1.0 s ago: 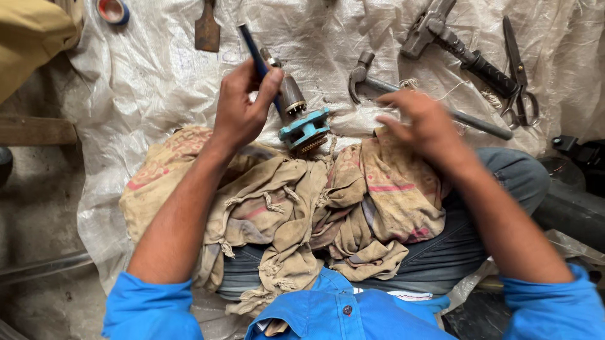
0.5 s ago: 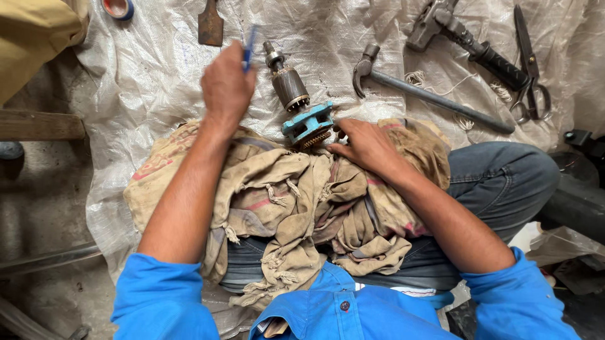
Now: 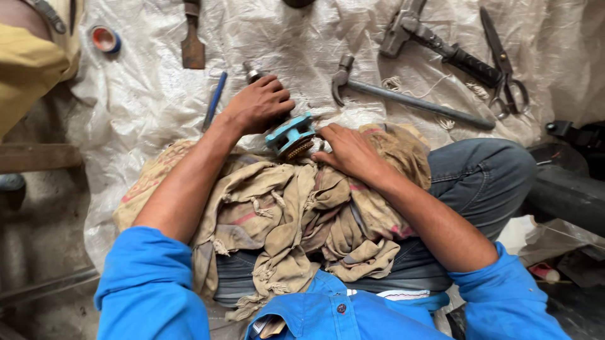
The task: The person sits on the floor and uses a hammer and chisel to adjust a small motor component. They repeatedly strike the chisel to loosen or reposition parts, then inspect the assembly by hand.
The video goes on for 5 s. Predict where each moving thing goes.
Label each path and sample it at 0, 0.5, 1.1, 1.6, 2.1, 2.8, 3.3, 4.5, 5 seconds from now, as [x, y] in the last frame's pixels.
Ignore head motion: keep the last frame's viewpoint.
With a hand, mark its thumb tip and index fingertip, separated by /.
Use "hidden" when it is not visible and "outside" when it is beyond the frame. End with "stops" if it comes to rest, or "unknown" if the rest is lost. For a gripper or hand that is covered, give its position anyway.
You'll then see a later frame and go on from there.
motor rotor assembly with blue housing: [281, 121] [324, 112] [310, 132] [308, 133] [307, 127] [270, 109] [266, 93] [302, 123] [300, 123]
left hand: [275, 113]/[285, 107] [295, 126]/[297, 104] [293, 146]/[294, 116] [312, 155]/[300, 122] [322, 162]/[307, 129] [285, 119]/[289, 113] [286, 99]/[286, 95] [308, 116]/[326, 99] [288, 104]/[327, 96]
right hand: [315, 157]/[320, 132] [356, 147]/[359, 76] [349, 165]/[340, 97] [338, 171]/[353, 82] [342, 154]/[356, 86] [315, 152]/[314, 110] [293, 179]/[292, 173] [314, 164]/[317, 141] [329, 155]/[302, 170]

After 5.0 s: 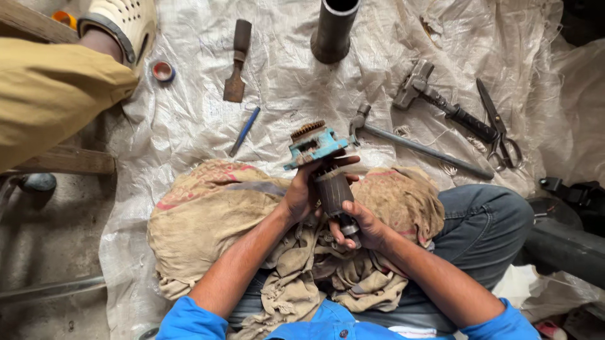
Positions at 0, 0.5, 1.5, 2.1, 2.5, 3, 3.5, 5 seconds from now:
motor rotor assembly with blue housing: [327, 170] [325, 163] [323, 165] [320, 166] [320, 166] [320, 164] [319, 162] [348, 199]
left hand: [316, 154]/[348, 150] [307, 148]/[345, 150] [327, 167]/[344, 170] [327, 170]/[341, 172] [327, 169]/[342, 172] [314, 160]/[341, 170] [326, 175]/[337, 167] [355, 208]/[351, 189]
right hand: [347, 201]/[320, 214] [348, 202]/[313, 209] [333, 211]/[323, 215] [326, 214]/[320, 216] [326, 214]/[321, 218] [328, 209]/[320, 212] [327, 210]/[321, 213] [365, 227]/[376, 178]

